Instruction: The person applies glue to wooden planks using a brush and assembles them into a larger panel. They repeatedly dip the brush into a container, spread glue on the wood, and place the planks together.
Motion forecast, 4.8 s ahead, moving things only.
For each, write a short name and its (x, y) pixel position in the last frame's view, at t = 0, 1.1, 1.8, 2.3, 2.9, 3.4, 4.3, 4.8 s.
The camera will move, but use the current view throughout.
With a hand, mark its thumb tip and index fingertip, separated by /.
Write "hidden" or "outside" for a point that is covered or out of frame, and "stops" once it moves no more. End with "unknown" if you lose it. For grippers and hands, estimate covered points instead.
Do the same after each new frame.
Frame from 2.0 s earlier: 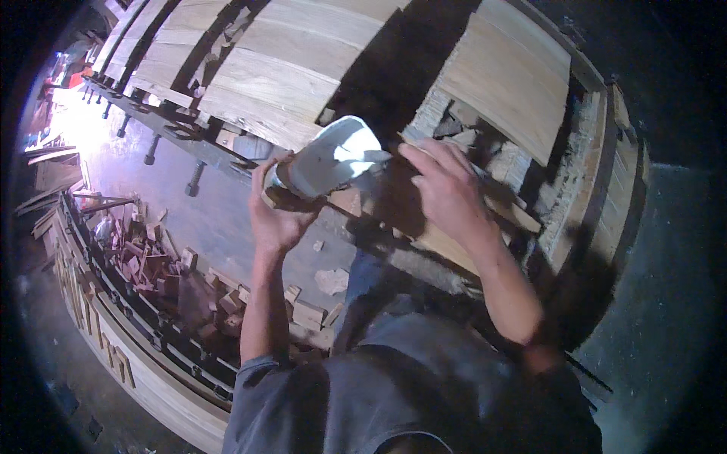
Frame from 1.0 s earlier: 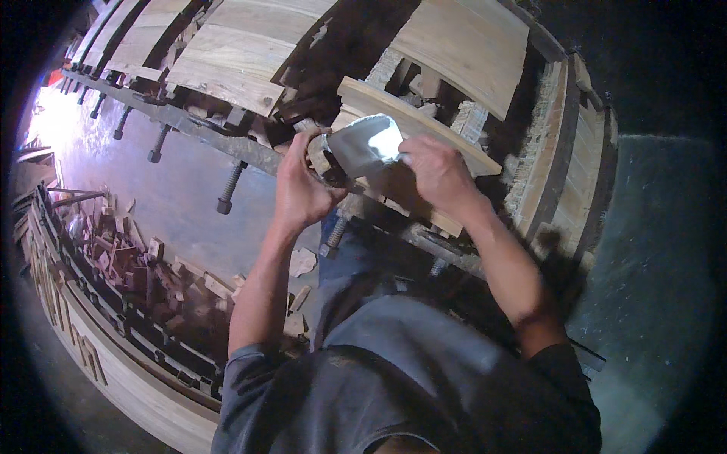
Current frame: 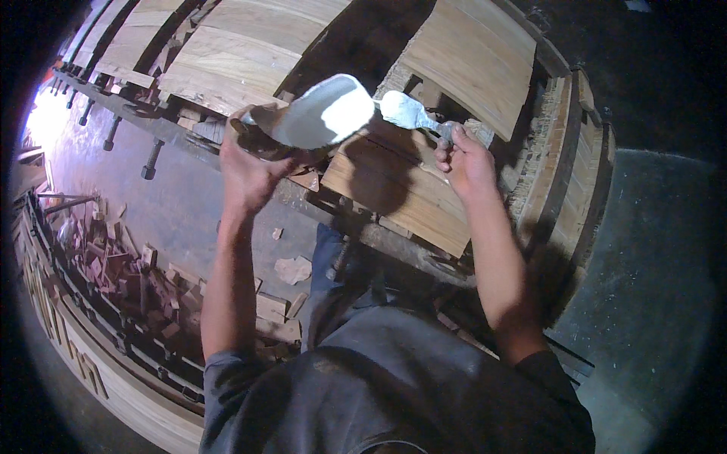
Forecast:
cut-open plastic glue jug: (309, 119) (235, 91) stops
glue brush: (423, 119) (477, 161) (518, 202) (491, 180) (377, 102) (435, 148) (465, 157) (276, 87)
left hand: (305, 151)/(267, 109) (219, 114)/(192, 98) (316, 172)/(295, 154) (311, 175)/(299, 159) (328, 187)/(319, 165) (330, 190)/(319, 165) (326, 183)/(318, 167) (332, 189)/(322, 166)
right hand: (457, 127)/(448, 126) (492, 165)/(493, 161) (535, 208)/(536, 204) (506, 179)/(508, 178) (389, 92)/(395, 91) (454, 149)/(456, 148) (493, 168)/(488, 160) (315, 88)/(320, 65)

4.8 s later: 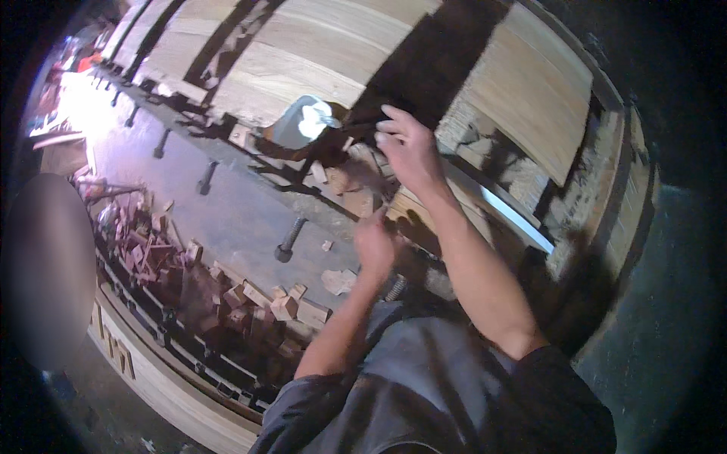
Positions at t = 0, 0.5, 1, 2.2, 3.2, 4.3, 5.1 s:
cut-open plastic glue jug: (299, 126) (299, 126) (299, 126) (299, 126) (299, 126) (301, 126) (436, 217)
glue brush: (338, 123) (338, 118) (338, 118) (338, 118) (338, 118) (338, 118) (461, 228)
light tan wooden plank: (482, 195) (477, 203) (507, 163) (502, 161) stops
grayish wooden plank: (486, 182) (486, 182) (486, 182) (486, 182) (509, 193) (480, 186) (493, 195)
left hand: (392, 229)/(383, 206) (411, 167)/(408, 147) (455, 129)/(449, 119) (451, 143)/(451, 111) (423, 157)/(419, 131) (296, 157)/(263, 126) (425, 250)/(415, 209)
right hand: (382, 135)/(386, 109) (528, 255)/(535, 249) (543, 206)/(547, 205) (545, 203)/(545, 203) (534, 238)/(544, 231) (495, 208)/(496, 188) (477, 261)/(477, 249)

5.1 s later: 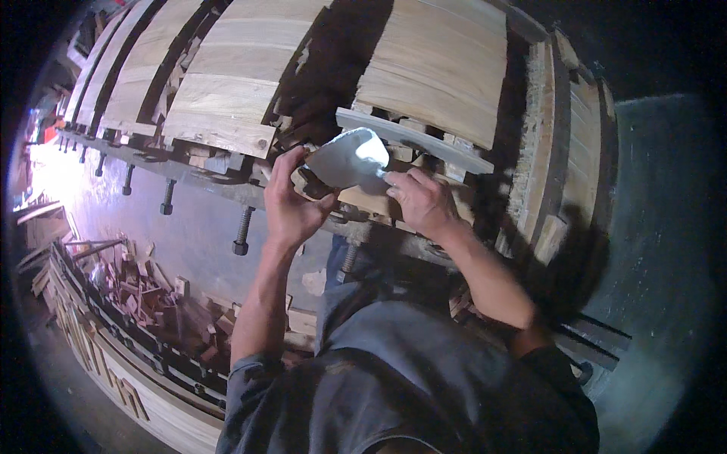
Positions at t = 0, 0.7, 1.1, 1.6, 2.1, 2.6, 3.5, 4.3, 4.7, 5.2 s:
cut-open plastic glue jug: (343, 161) (423, 87) (427, 75) (414, 74) stops
glue brush: (379, 171) (463, 115) (471, 113) (411, 121) (384, 119) (480, 163) (391, 130) (354, 121) (498, 181) (419, 143)
grayish wooden plank: (416, 138) (416, 138) (416, 138) (416, 138) (400, 137) (417, 141) stops
left hand: (335, 189)/(307, 149) (405, 95)/(410, 57) (411, 74)/(421, 42) (307, 150)/(293, 133) (337, 136)/(335, 106) (346, 130)/(348, 119) (349, 134)/(349, 120) (345, 132)/(345, 123) (345, 133)/(347, 122) (339, 133)/(341, 123)
right hand: (397, 192)/(391, 179) (481, 109)/(474, 117) (496, 126)/(488, 130) (443, 122)/(432, 124) (398, 112)/(401, 112) (495, 163)/(495, 161) (400, 120)/(402, 122) (364, 116)/(365, 114) (510, 186)/(511, 185) (442, 151)/(443, 148)

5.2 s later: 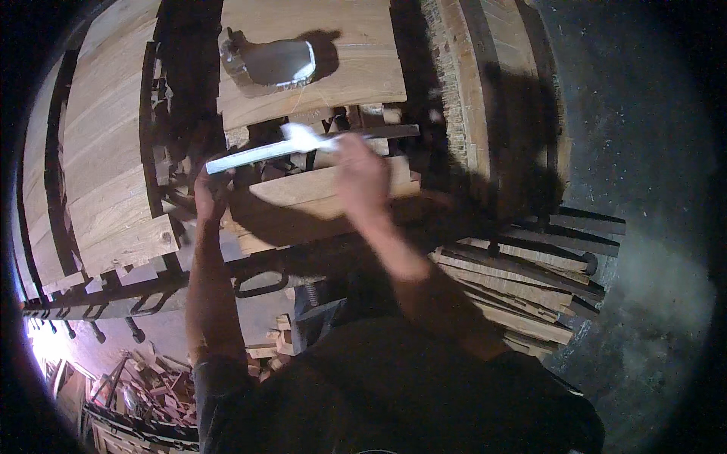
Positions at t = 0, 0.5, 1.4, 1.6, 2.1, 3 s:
glue brush: (318, 141) (299, 142) (331, 56) (311, 73) stops
left hand: (230, 172)/(226, 159) (233, 172)/(229, 158) (235, 171)/(230, 156) (233, 173)/(228, 159) (234, 168)/(228, 157) (246, 170)/(216, 148)
right hand: (349, 149)/(348, 143) (305, 156)/(303, 152) (365, 74)/(362, 57) (381, 66)/(384, 42) (393, 137)/(402, 128) (394, 132)/(406, 125)

